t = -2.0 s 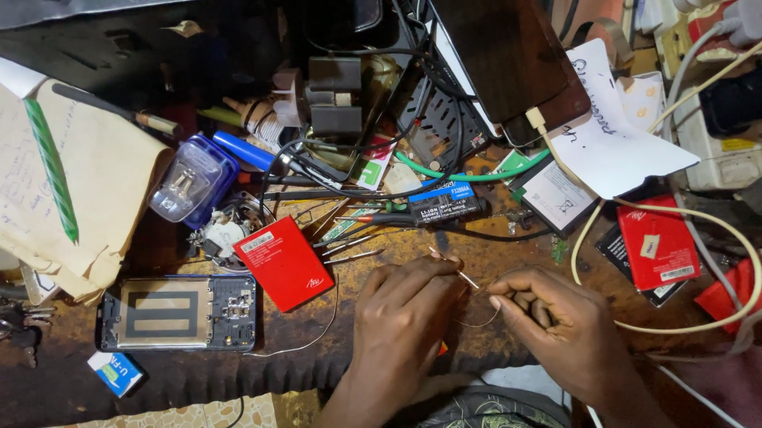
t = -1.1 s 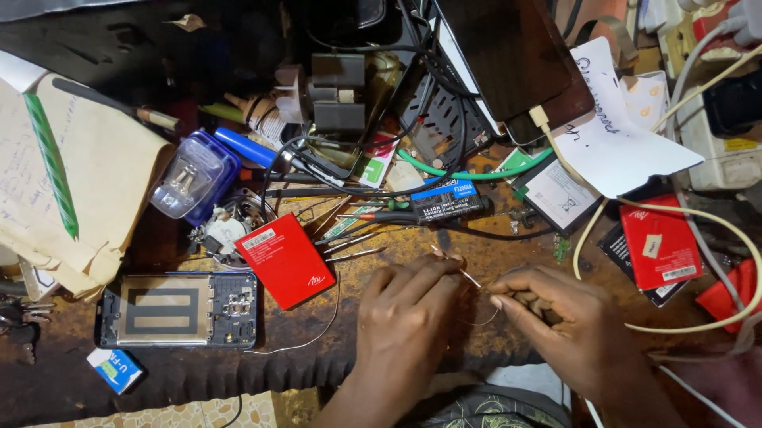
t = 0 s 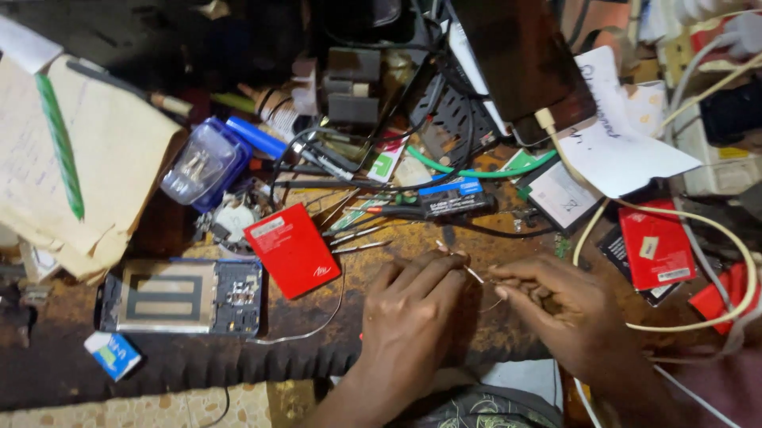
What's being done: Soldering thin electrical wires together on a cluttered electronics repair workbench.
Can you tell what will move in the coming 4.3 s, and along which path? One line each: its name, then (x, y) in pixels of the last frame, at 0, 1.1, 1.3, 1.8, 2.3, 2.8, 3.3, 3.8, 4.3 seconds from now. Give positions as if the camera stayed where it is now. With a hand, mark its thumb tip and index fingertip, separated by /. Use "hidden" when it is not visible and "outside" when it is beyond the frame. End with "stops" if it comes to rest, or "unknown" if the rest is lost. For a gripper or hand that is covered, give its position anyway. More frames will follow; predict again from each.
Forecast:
short curved solder wire: (491, 307) (486, 303) (485, 304) (485, 304) (486, 302) (487, 304) (487, 306) (478, 312) (474, 322)
small black-handled soldering tool: (542, 300) (523, 302) (523, 303) (522, 304) (525, 301) (528, 298) (531, 295) (521, 299) (511, 305)
left hand: (464, 379)/(465, 277) (453, 357)/(463, 279) (453, 364)/(464, 281) (451, 353)/(465, 277) (454, 332)/(462, 280) (445, 354)/(461, 289) (455, 288)/(461, 277) (455, 303)/(461, 289) (465, 299)/(461, 295)
right hand: (499, 293)/(493, 274) (493, 288)/(488, 282) (492, 291)/(486, 280) (491, 291)/(487, 282) (496, 296)/(483, 279) (495, 297)/(483, 285) (498, 291)/(497, 280) (489, 289)/(479, 279) (478, 296)/(476, 291)

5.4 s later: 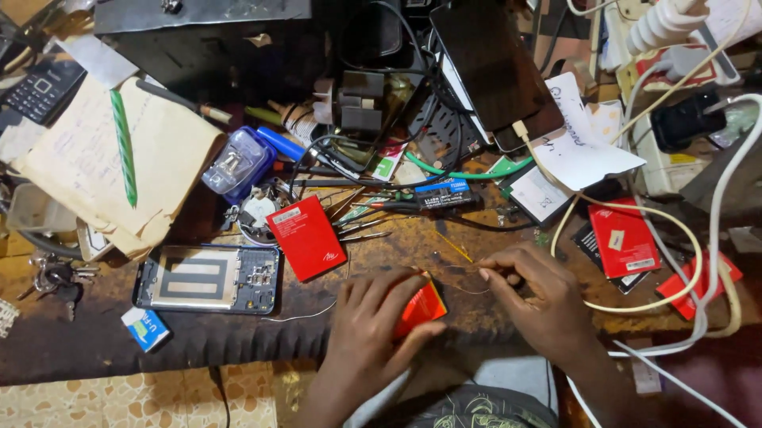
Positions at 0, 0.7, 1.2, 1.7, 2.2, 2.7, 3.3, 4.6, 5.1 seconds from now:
thin white and yellow flex strip: (455, 247) (458, 244) (453, 254) (451, 254) (453, 255) (454, 257) hidden (468, 267) (468, 266)
left hand: (442, 326)/(424, 281) (407, 258)/(441, 247) (430, 261)/(434, 256) (439, 258)/(435, 246) (431, 262)/(441, 247) (416, 270)/(438, 259) (404, 265)/(435, 244) (460, 285)/(461, 274) (460, 282)/(458, 271)

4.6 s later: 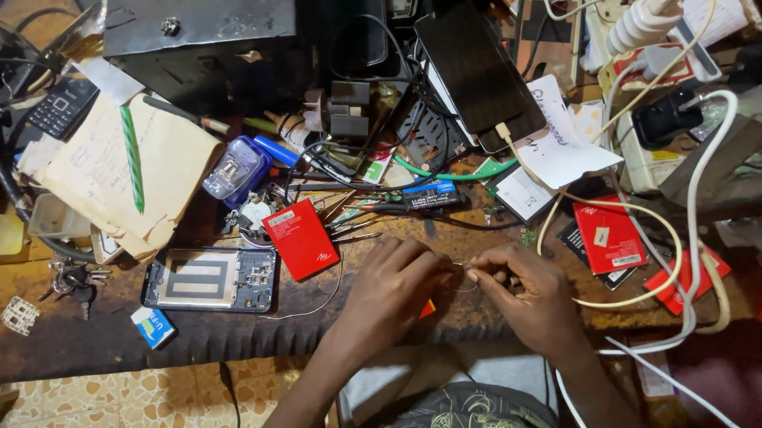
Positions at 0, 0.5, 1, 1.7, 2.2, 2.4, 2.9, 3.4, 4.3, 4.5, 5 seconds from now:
thin white and yellow flex strip: (454, 264) (454, 263) (452, 263) (449, 259) (439, 275) (439, 274) (430, 259) stops
short curved solder wire: (464, 289) (466, 290) (475, 273) (458, 270) (463, 278) (464, 279) (458, 293) (449, 302) (441, 304) stops
small black-handled soldering tool: (507, 279) (510, 278) (515, 295) (494, 279) (503, 277) (507, 278) (504, 299) (485, 304) (476, 316) (470, 323) (470, 319)
left hand: (447, 281)/(447, 270) (447, 279)/(444, 268) (442, 280)/(441, 265) (441, 269)/(430, 267) (438, 271)/(432, 265) (437, 269)/(427, 270) (431, 280)/(437, 267) (429, 281)/(427, 274) (422, 285)/(424, 278) stops
right hand: (471, 278)/(475, 265) (475, 273)/(477, 263) (489, 285)/(493, 272) (472, 273)/(473, 254) (484, 265)/(484, 265) (490, 271)/(489, 269) (483, 292)/(483, 292) (466, 289)/(465, 292) (454, 304)/(456, 304) (451, 308)/(449, 305) (450, 305)/(448, 301)

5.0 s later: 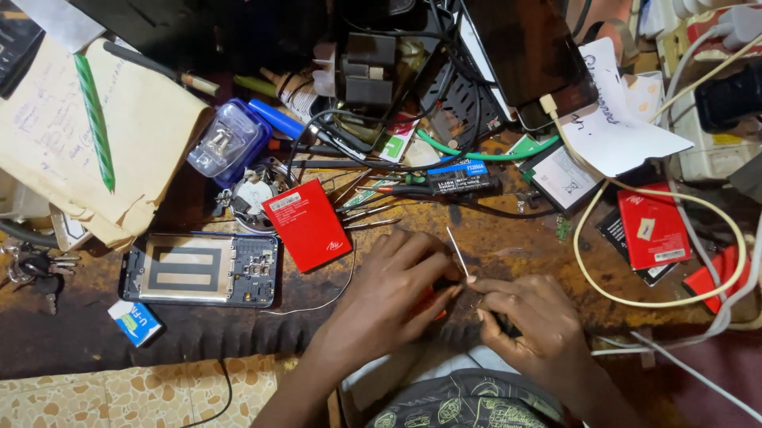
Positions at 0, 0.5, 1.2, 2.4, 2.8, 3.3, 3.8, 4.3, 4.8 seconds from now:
small black-handled soldering tool: (506, 323) (510, 321) (521, 316) (517, 316) (519, 315) (531, 315) (529, 308) (520, 307) (520, 306)
left hand: (457, 291)/(452, 280) (459, 281)/(461, 274) (454, 275)/(458, 267) (458, 276)/(458, 268) (456, 279)/(458, 271) (458, 281)/(457, 274) (457, 279)/(457, 272) (465, 271)/(463, 264) (466, 272)/(462, 266)
right hand: (482, 307)/(480, 303) (485, 302)/(483, 302) (493, 303)/(494, 302) (490, 302)/(490, 302) (490, 301)/(490, 301) (506, 304)/(503, 300) (502, 296)/(500, 294) (497, 291)/(497, 288) (495, 292)/(497, 289)

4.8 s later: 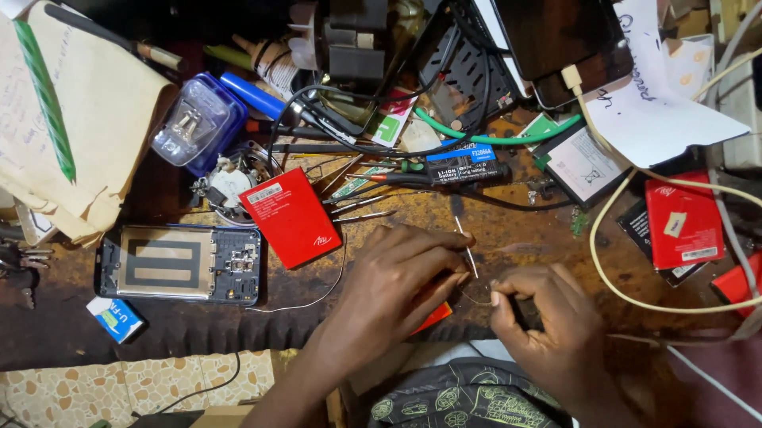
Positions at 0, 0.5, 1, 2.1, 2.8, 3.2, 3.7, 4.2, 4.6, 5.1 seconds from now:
short curved solder wire: (476, 301) (478, 297) (492, 303) (481, 299) (478, 303) (473, 306) (471, 311) (474, 310) (470, 308) (481, 303)
small black-handled soldering tool: (525, 311) (533, 317) (540, 323) (538, 311) (533, 312) (521, 315) (504, 324) (525, 321) (510, 317) (535, 307)
left hand: (465, 278)/(462, 270) (486, 331)/(471, 268) (460, 272)/(466, 267) (456, 275)/(462, 277) (456, 283)/(461, 271) (455, 288)/(455, 273) (454, 287)/(457, 275) stops
right hand: (498, 294)/(501, 292) (488, 310)/(488, 298) (510, 310)/(509, 308) (509, 296)/(508, 296) (502, 298)/(501, 295) (492, 299)/(489, 299) (487, 306)/(484, 299) (493, 308)/(496, 305) (489, 296)/(485, 293) (505, 293)/(504, 290)

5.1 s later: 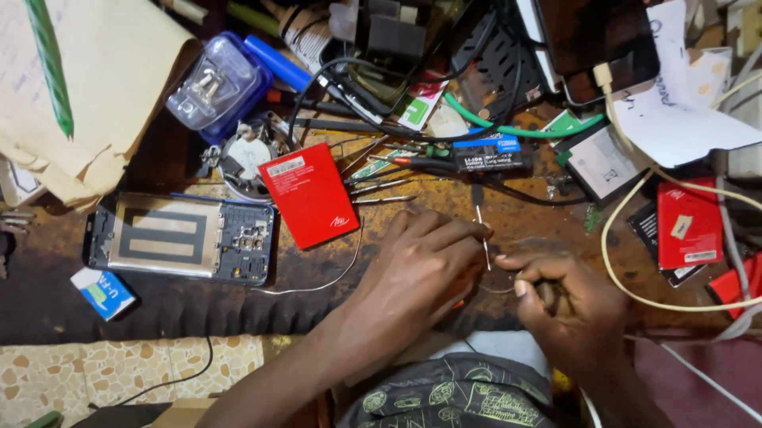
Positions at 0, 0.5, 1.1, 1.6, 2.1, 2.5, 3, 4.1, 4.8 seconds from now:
short curved solder wire: (497, 291) (494, 289) (493, 273) stops
small black-handled soldering tool: (551, 296) (533, 303) (528, 289) (528, 286) (530, 288) (530, 284) (530, 284) (532, 288) (526, 277)
left hand: (485, 269)/(481, 264) (478, 269)/(478, 260) (470, 273)/(477, 262) (471, 271)/(479, 262) (473, 269)/(476, 262) (471, 273)/(474, 261) (469, 271)/(474, 263) (477, 269)/(476, 262) (480, 274)/(480, 250)
right hand: (522, 282)/(520, 279) (508, 285)/(511, 280) (507, 271)/(506, 276) (509, 274)/(507, 276) (508, 275)/(508, 277) (508, 280)/(508, 278) (509, 273)/(509, 278) (510, 275)/(510, 278) (501, 269)/(518, 278)

